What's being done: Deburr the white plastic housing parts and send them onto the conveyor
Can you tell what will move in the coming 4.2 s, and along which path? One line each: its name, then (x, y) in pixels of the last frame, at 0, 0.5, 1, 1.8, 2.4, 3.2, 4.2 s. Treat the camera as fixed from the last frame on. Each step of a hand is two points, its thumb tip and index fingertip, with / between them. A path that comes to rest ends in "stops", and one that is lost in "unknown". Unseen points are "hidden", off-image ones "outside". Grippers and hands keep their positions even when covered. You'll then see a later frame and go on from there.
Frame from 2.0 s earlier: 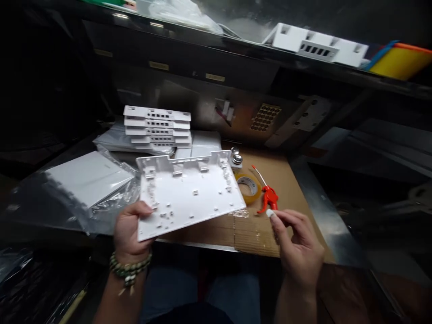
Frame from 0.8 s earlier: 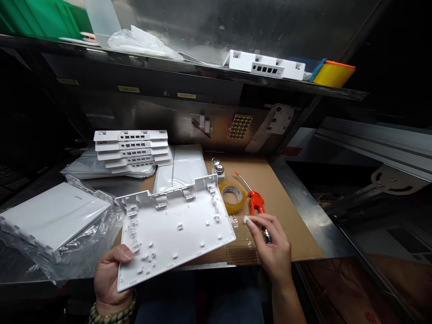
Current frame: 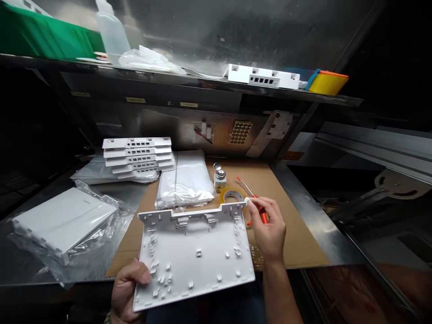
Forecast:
white plastic housing: (194, 255) (202, 257) (208, 245) (171, 238) (220, 243) (271, 226) (230, 204)
small white rolled wipe: (248, 202) (208, 212) (232, 200) stops
left hand: (151, 280)/(163, 227) (201, 278)/(191, 213) (191, 268)/(183, 210) (119, 268)/(140, 209) (172, 221)/(175, 201) (192, 188)/(182, 181) (187, 167)/(197, 158)
right hand: (252, 205)/(250, 201) (212, 223)/(207, 215) (233, 206)/(233, 199) (234, 201)/(234, 206) (253, 231)/(242, 229) (306, 238)/(293, 228) (233, 231)/(231, 226)

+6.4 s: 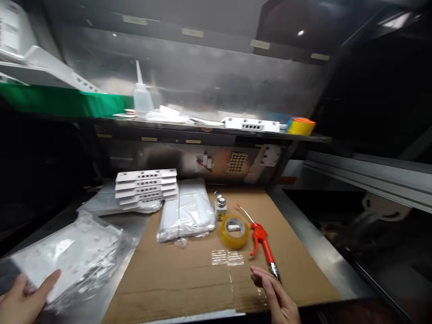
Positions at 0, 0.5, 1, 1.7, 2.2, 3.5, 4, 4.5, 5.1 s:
strip of printed labels: (269, 156) (269, 156) (267, 155) (269, 164) (271, 166) (275, 155) stops
right hand: (264, 282)/(252, 275) (281, 171)/(282, 170) (279, 157)/(279, 156) (275, 165)/(273, 166) (277, 164)/(275, 165) (284, 169)/(280, 170) (289, 167)/(282, 167) stops

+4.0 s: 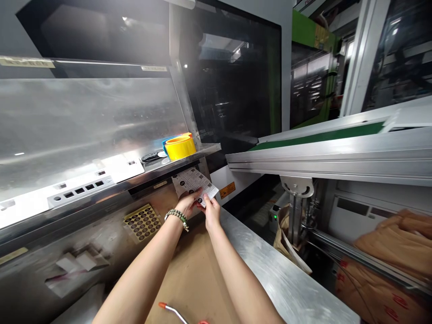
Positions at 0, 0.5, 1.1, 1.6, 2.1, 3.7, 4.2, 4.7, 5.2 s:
single printed label: (207, 194) (209, 195) (209, 194) (211, 194) (217, 206) hidden hidden hidden hidden
left hand: (199, 187)/(200, 187) (200, 186)/(200, 186) (201, 186)/(201, 186) (202, 187)/(203, 187) (198, 190)/(198, 190) outside unknown
right hand: (205, 193)/(203, 194) (207, 192)/(205, 192) (207, 190)/(205, 194) (205, 194)/(207, 193) (214, 200)/(213, 201) unknown

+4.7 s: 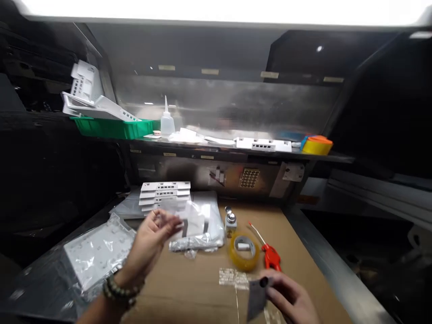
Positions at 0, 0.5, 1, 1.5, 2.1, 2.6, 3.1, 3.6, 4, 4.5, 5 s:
single printed label: hidden (214, 314) (265, 262) (227, 267) (214, 283) (201, 310) (192, 306) outside outside (219, 312) outside
clear adhesive label pouch: (189, 221) outside (211, 300) (210, 287) (206, 292) (203, 307) (198, 303) outside outside (219, 304) outside
white adhesive backing strip: (206, 225) (212, 250) (219, 276) (209, 265) (210, 258) (211, 263) (212, 269) (231, 281) (226, 276) (272, 265) hidden
white adhesive backing strip: (185, 227) (200, 262) (216, 301) (214, 295) hidden hidden (202, 299) (235, 319) (227, 306) (219, 292) (212, 298)
left hand: (180, 219)/(167, 217) (171, 281)/(182, 314) (202, 290)/(193, 289) (199, 282)/(182, 276) (197, 275)/(193, 276) (198, 275)/(198, 281) (193, 269)/(192, 270) (221, 282)/(224, 283) (223, 291)/(228, 287) (201, 275)/(201, 276) (211, 278)/(205, 280)

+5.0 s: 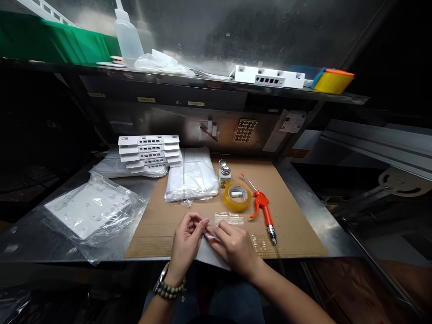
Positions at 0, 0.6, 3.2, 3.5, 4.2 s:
single printed label: (211, 254) (222, 241) hidden (317, 236) outside
clear adhesive label pouch: (211, 251) (224, 232) hidden (318, 232) outside
white adhesive backing strip: (209, 233) (224, 237) (327, 214) hidden hidden
left hand: (208, 219)/(202, 221) (213, 221)/(206, 213) unknown
right hand: (211, 235)/(206, 229) (219, 224)/(215, 222) (321, 203)/(318, 206) (360, 233)/(352, 229) outside

